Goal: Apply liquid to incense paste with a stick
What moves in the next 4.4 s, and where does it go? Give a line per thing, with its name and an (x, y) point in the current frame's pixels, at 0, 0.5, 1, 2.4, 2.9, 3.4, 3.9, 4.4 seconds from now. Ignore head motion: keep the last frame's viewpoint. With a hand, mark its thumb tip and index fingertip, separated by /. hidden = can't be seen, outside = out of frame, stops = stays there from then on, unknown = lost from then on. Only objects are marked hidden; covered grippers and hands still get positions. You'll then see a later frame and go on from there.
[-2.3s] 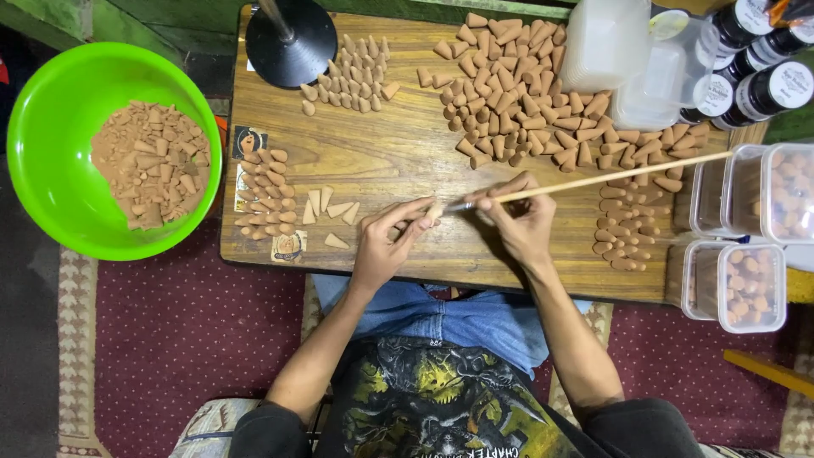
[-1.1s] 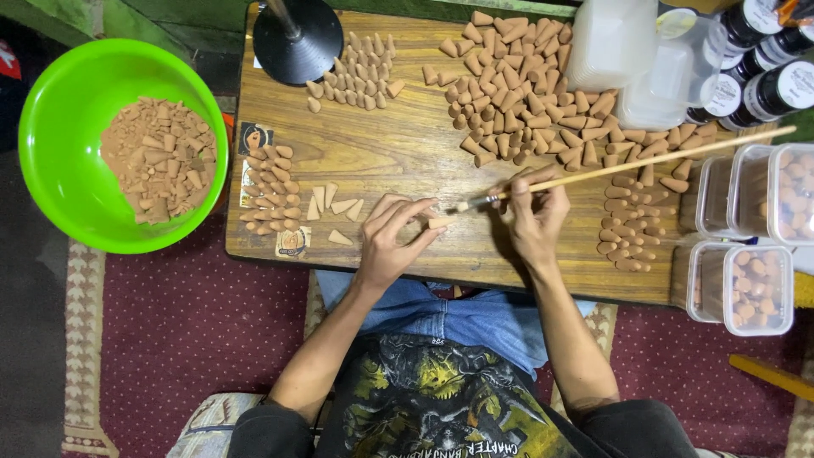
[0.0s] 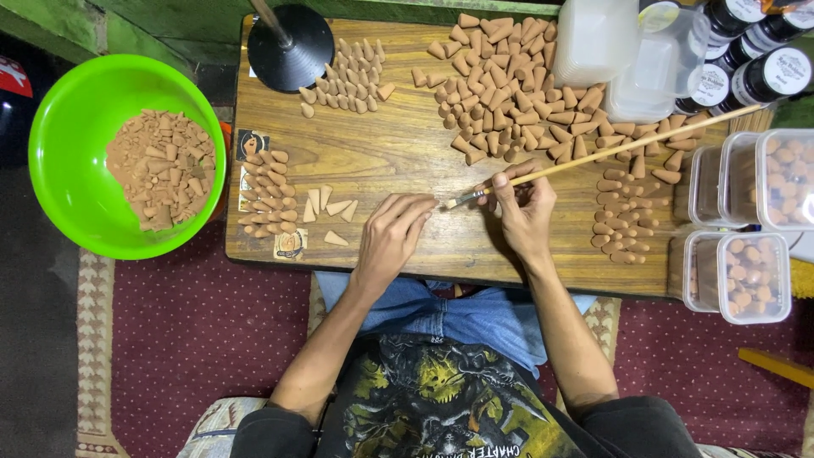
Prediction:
long wooden-handled brush: (600, 155) (575, 157) (569, 158) (586, 165) (581, 165) (602, 168) (610, 168) (600, 168)
left hand: (427, 212)/(435, 206) (430, 219)/(421, 188) (430, 218)/(418, 186) (426, 218)/(419, 202) (425, 216)/(418, 202) (430, 217)/(428, 214) (430, 230)/(438, 208) (431, 218)/(430, 210)
right hand: (500, 177)/(500, 182) (485, 182)/(488, 182) (480, 183)/(482, 182) (493, 182)/(497, 179) (482, 188)/(487, 186) (500, 169)/(504, 172) (496, 175)/(500, 177) (511, 172)/(513, 174)

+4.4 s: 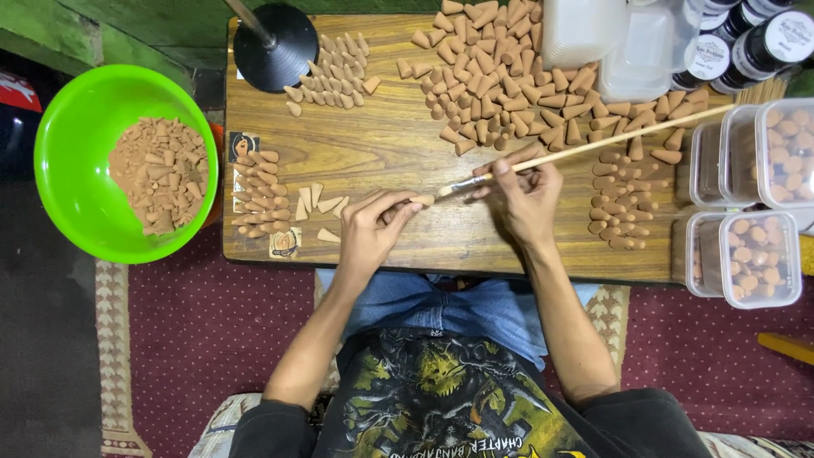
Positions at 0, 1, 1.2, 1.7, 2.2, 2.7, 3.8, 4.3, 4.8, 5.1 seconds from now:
right hand: (494, 159)/(498, 161) (486, 163)/(491, 165) (479, 175)/(487, 173) (480, 173)/(488, 171) (484, 164)/(490, 164) (487, 163)/(493, 166) (483, 160)/(490, 162) stops

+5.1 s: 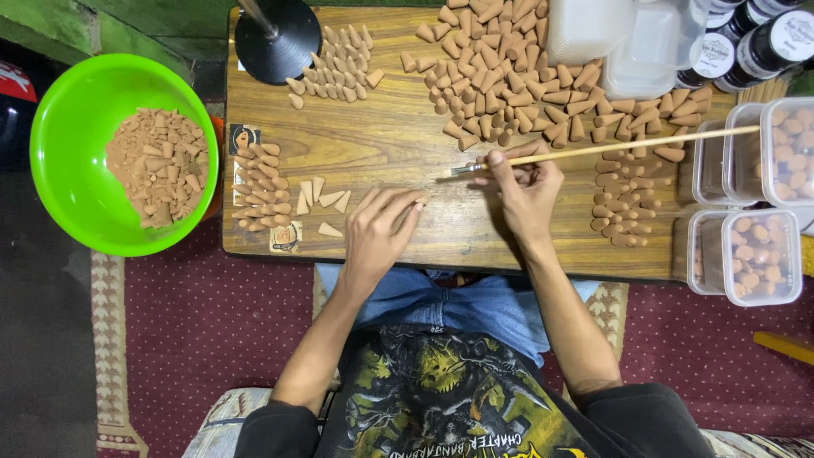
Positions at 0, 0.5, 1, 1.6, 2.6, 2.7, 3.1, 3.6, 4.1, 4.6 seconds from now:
long wooden-handled brush: (600, 149) (595, 147) (587, 161) (604, 158) (585, 145) (589, 142) (586, 144) (588, 147) (599, 153) (599, 148)
left hand: (418, 204)/(424, 195) (426, 205)/(425, 198) (425, 207)/(426, 198) (425, 206)/(427, 197) (419, 206)/(422, 197) (421, 205)/(423, 197) (418, 207)/(418, 202) (419, 208)/(419, 201) (415, 204)/(409, 170) (411, 206)/(417, 198)
right hand: (494, 153)/(501, 155) (487, 157)/(494, 159) (469, 181)/(480, 178) (491, 158)/(496, 161) (482, 167)/(490, 167) (477, 163)/(484, 164) (475, 170)/(483, 169) (488, 165)/(495, 165) (503, 153)/(507, 157) (499, 152)/(503, 156)

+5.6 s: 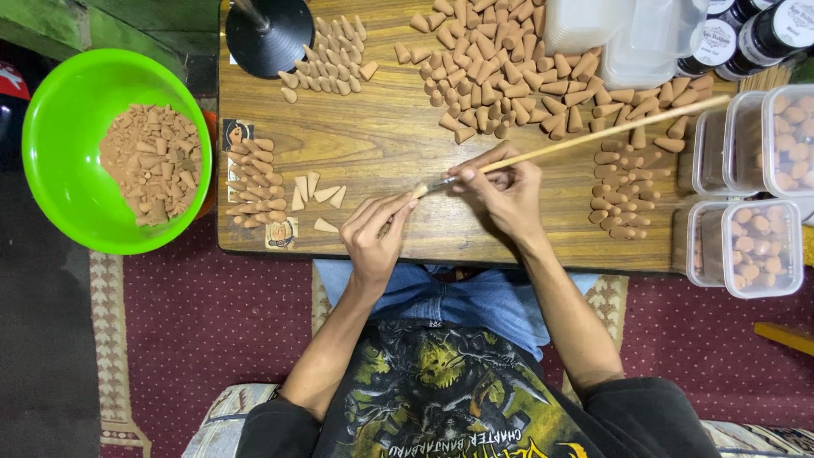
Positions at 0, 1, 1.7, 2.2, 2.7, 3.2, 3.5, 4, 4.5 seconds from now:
long wooden-handled brush: (572, 142) (586, 145) (563, 136) (576, 136) (461, 188) (463, 177) stops
tan incense cone: (418, 192) (418, 187) (417, 187) (414, 194) (385, 201) (358, 189) (354, 181) (306, 120) (295, 96)
left hand: (412, 201)/(412, 199) (409, 192)/(407, 189) (412, 197)/(407, 186) (406, 201)/(402, 188) (381, 204)/(369, 200) (364, 187)/(359, 185) (350, 179)/(344, 180) (283, 161)/(262, 149) (260, 157)/(238, 146)
right hand: (463, 168)/(470, 167) (487, 158)/(497, 158) (487, 155)/(493, 154) (493, 147)/(495, 144) (463, 237)/(464, 197) (439, 196)/(438, 178) (366, 190)/(360, 176) (315, 127)/(313, 110) (308, 112)/(303, 95)

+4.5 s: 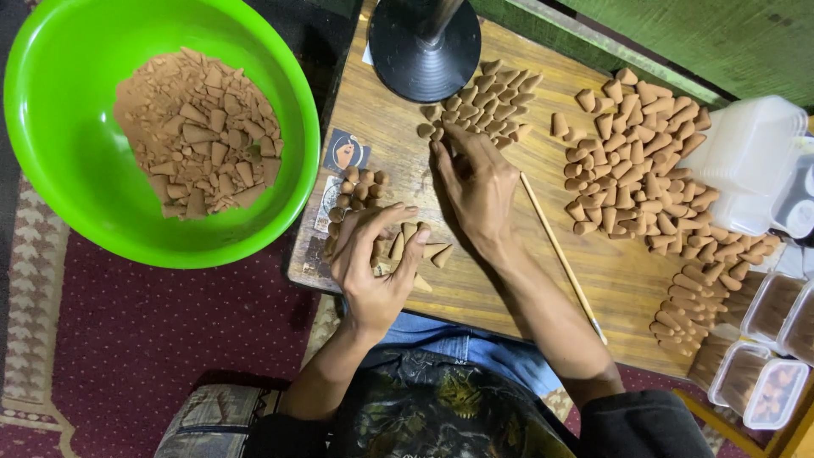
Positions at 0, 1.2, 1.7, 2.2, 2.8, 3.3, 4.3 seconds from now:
long wooden-handled brush: (558, 251) (558, 251) (558, 251) (555, 264) (646, 239) (669, 283) (663, 291)
tan incense cone: (441, 257) (464, 274) (517, 269) (515, 271) (508, 253) stops
left hand: (424, 226)/(404, 208) (468, 299)/(468, 287) (527, 303)/(531, 267) (528, 290)/(530, 285) (519, 282)/(518, 265) (524, 284)/(522, 267) (527, 285)/(522, 268)
right hand: (436, 147)/(441, 129) (481, 297)/(484, 270) (564, 279)/(593, 255) (575, 307)/(576, 279) (598, 284)/(599, 264) (601, 288)/(607, 278) (598, 289)/(604, 283)

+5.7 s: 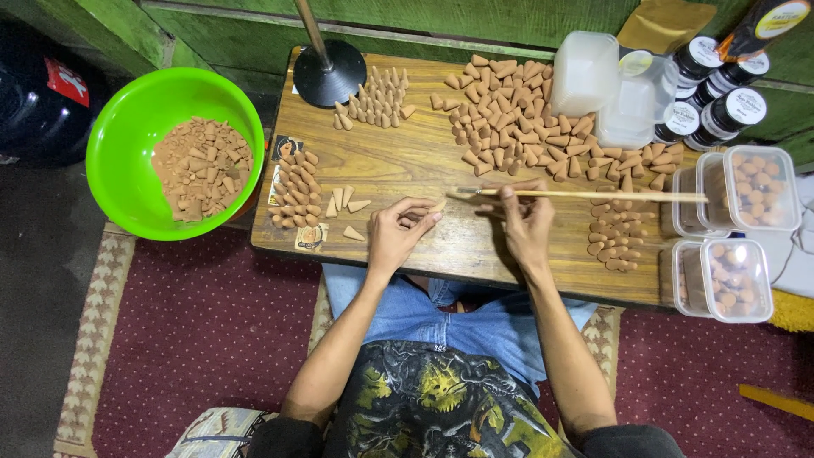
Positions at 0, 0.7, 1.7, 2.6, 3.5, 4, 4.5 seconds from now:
long wooden-handled brush: (576, 195) (568, 197) (575, 196) (569, 188) (563, 184) (571, 190) (565, 182)

